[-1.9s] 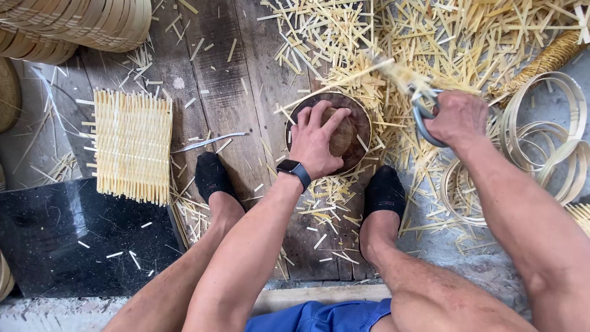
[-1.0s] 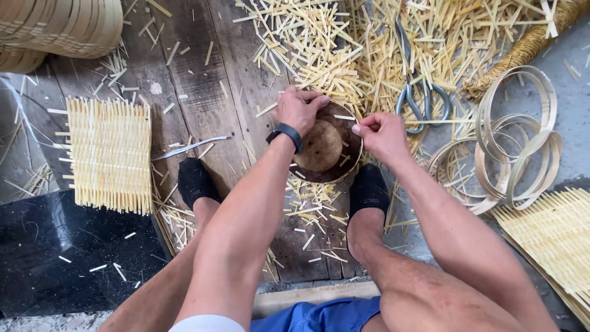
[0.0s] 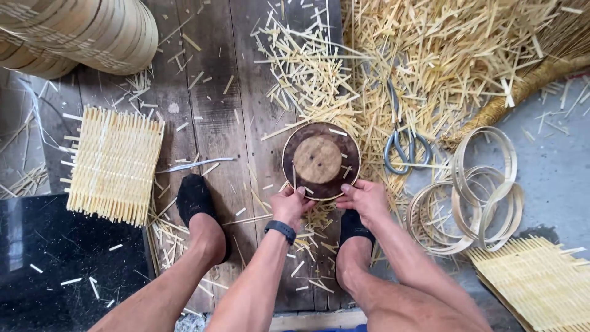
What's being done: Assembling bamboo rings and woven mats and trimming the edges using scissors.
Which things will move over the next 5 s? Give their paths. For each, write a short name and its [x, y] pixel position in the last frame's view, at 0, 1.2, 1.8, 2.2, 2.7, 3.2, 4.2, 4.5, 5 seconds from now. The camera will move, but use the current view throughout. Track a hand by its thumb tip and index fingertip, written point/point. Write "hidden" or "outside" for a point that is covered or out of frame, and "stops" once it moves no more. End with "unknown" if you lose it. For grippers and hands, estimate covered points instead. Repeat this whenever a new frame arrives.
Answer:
round dark wooden mold: [321, 160] [335, 179] [370, 167] [346, 163] [311, 160] [311, 153] hidden hidden hidden
round woven bamboo tray: [321, 161] [295, 166] [260, 96] [250, 43] outside outside hidden hidden hidden
woven bamboo mat: [116, 165] [116, 165] [116, 165] [116, 165] [124, 161] [85, 146] [298, 154] [307, 146] [286, 167]
thin bamboo ring: [485, 166] [485, 166] [485, 166] [485, 166] [485, 166] [485, 166] [485, 166] [485, 166] [566, 112]
left hand: [304, 188]/[307, 187] [264, 139]/[275, 155] [239, 131]/[243, 130] [328, 159]/[335, 174] [195, 153]/[160, 133] [113, 149]/[110, 138] [270, 162]/[265, 158] [272, 154]/[262, 145] [234, 136]/[215, 128]
right hand: [343, 186]/[339, 185] [342, 201]/[343, 159] [378, 185]/[385, 149] [363, 175]/[351, 146] [337, 166]/[334, 176] [350, 161]/[346, 170] [342, 160]/[345, 150] [409, 132]/[420, 127] [503, 151]/[499, 148]

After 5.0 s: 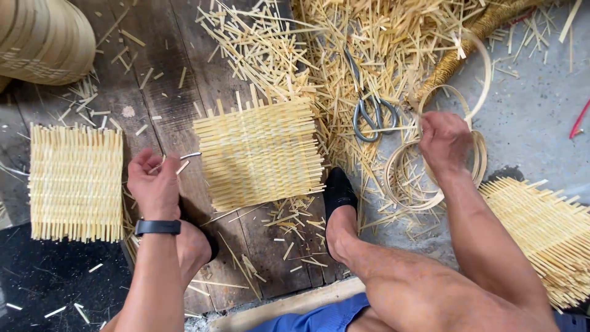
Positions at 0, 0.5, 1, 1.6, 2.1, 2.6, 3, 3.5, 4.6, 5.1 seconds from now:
woven bamboo mat: [259, 153] [259, 153] [259, 153] [259, 153] [259, 153] [259, 153] [259, 153] [259, 153] [259, 153] [253, 142]
thin bamboo ring: [455, 81] [258, 165] [276, 226] [230, 135] [243, 171] [236, 146] [255, 152] [259, 150] [259, 154] [263, 146]
left hand: [176, 154]/[154, 149] [203, 116]/[223, 112] [206, 116]/[230, 171] [156, 134]/[181, 136] [188, 118]/[191, 143] [173, 118]/[187, 137] [216, 154]/[210, 150] [221, 152]/[215, 151] [222, 158]/[219, 156] [250, 109]/[253, 105]
right hand: [428, 122]/[424, 119] [300, 222]/[279, 157] [242, 174]/[235, 170] [307, 83]/[287, 109] [281, 109]/[280, 135] [292, 101]/[291, 131] [292, 137]/[294, 129] [297, 136]/[300, 131] [297, 139]/[301, 132] [270, 179]/[272, 192]

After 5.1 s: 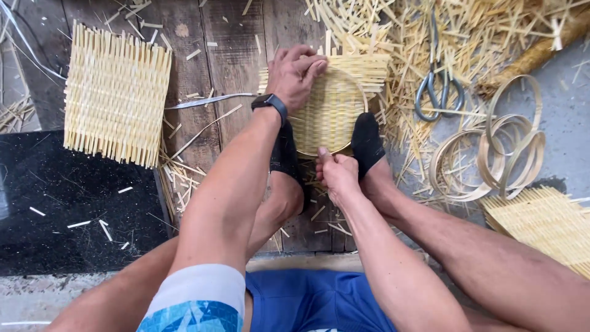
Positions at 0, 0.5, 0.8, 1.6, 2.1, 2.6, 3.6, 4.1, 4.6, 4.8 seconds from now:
large metal scissors: [436, 69] [436, 69] [436, 69] [436, 69] [436, 69] [436, 69] [413, 110] [390, 102] [391, 91] [407, 87]
woven bamboo mat: [327, 103] [325, 103] [324, 96] [330, 89] [325, 96] [401, 28] [378, 17] [380, 25] [386, 21] [379, 24]
thin bamboo ring: [326, 111] [327, 110] [322, 111] [316, 109] [314, 112] [347, 45] hidden hidden hidden hidden
left hand: [323, 67]/[325, 63] [321, 66]/[321, 62] [318, 63]/[319, 58] [314, 61]/[310, 63] [291, 58]/[286, 81] [341, 65]/[328, 53] [348, 113]/[333, 61] [355, 107]/[319, 63] [352, 106]/[323, 56] [346, 113]/[330, 58]
right hand: [320, 148]/[317, 163] [311, 151]/[316, 166] [310, 155]/[320, 172] [343, 54]/[345, 59] [330, 61]/[331, 87] [507, 63]/[515, 62] [404, 127]/[419, 130] [383, 123]/[408, 113] [396, 102]/[411, 100] [404, 104]/[421, 104]

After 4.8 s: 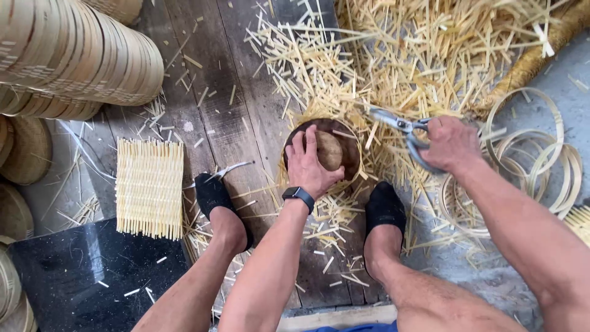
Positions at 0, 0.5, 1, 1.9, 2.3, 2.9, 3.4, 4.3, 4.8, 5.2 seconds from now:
large metal scissors: [406, 126] [398, 127] [386, 135] [386, 129] [400, 120] [381, 128] [383, 125] [380, 130] [423, 103] [435, 105]
round dark wooden mold: [323, 152] [321, 148] [324, 151] [331, 156] [324, 153] [328, 150] [328, 151] [333, 155] [332, 155] [337, 167]
woven bamboo mat: [309, 118] [282, 150] [286, 146] [301, 137] [308, 122] hidden hidden hidden hidden hidden
thin bamboo ring: hidden [320, 150] [323, 153] [330, 158] [323, 155] [328, 151] [327, 152] [331, 156] [331, 157] [338, 163]
left hand: [339, 167]/[311, 122] [352, 157]/[302, 123] [353, 168]/[312, 129] [344, 182]/[339, 134] [348, 176]/[327, 131] [352, 168]/[315, 127] [351, 168]/[314, 125] [338, 181]/[341, 131] [347, 160]/[326, 117] [343, 127]/[334, 123]
right hand: [409, 142]/[433, 136] [403, 144]/[428, 140] [397, 143]/[417, 131] [403, 140]/[420, 130] [412, 138]/[429, 136] [395, 144]/[414, 126] [389, 139]/[417, 124] [395, 138]/[412, 122] [419, 129]/[449, 124] [365, 153]/[371, 147]

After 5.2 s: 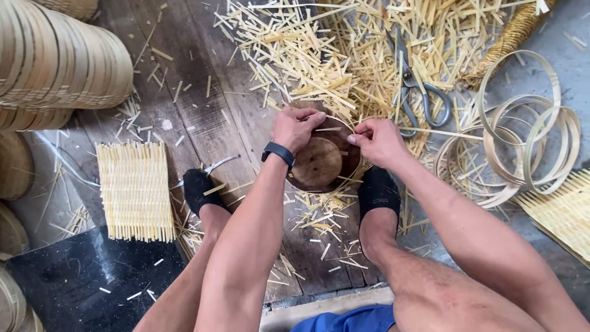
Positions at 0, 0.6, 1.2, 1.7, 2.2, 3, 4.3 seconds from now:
round dark wooden mold: [322, 157] [322, 152] [327, 150] [327, 152] [323, 149] [334, 173] [346, 188]
thin bamboo ring: [323, 153] [323, 152] [327, 157] [326, 162] [319, 159] [312, 184] outside
left hand: [323, 116]/[314, 112] [281, 130]/[276, 142] [289, 160]/[297, 160] [311, 180]/[313, 176] [317, 184]/[302, 170] [303, 166]/[304, 154] [322, 177]/[333, 185]
right hand: [349, 140]/[355, 133] [359, 152]/[370, 152] [364, 160]/[362, 155] [362, 166]/[362, 166] [357, 169]/[370, 145] [327, 197]/[353, 149] [370, 188]/[350, 174]

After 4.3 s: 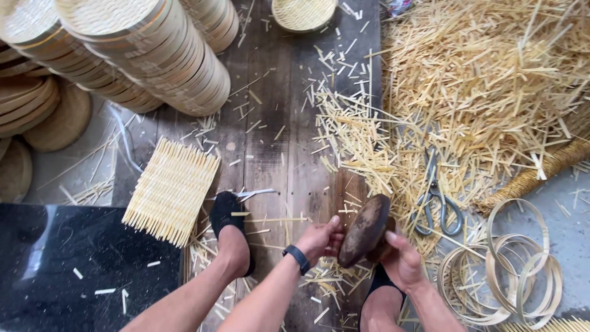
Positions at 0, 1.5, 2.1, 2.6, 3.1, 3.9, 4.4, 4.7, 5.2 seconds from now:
round dark wooden mold: [367, 231] [336, 206] hidden hidden hidden hidden hidden hidden hidden
woven bamboo mat: [171, 191] [133, 140] [339, 205] [341, 201] [329, 209] stops
thin bamboo ring: [518, 238] [518, 238] [518, 238] [518, 238] [520, 220] [370, 287] [365, 282] [333, 191] [334, 222]
left hand: [338, 223]/[341, 235] [122, 175]/[134, 173] [314, 222]/[300, 198] [304, 205]/[299, 198] [285, 187]/[260, 173] [331, 211]/[341, 222] [310, 183]/[321, 227] [267, 170]/[286, 169] [301, 172]/[294, 188]
right hand: [390, 236]/[372, 223] [384, 219]/[383, 217] [363, 218]/[368, 206] [371, 212]/[381, 203] [497, 232]/[502, 232] [345, 240]/[349, 228] [330, 229]/[328, 220] [406, 186]/[381, 197] [389, 186]/[378, 208]

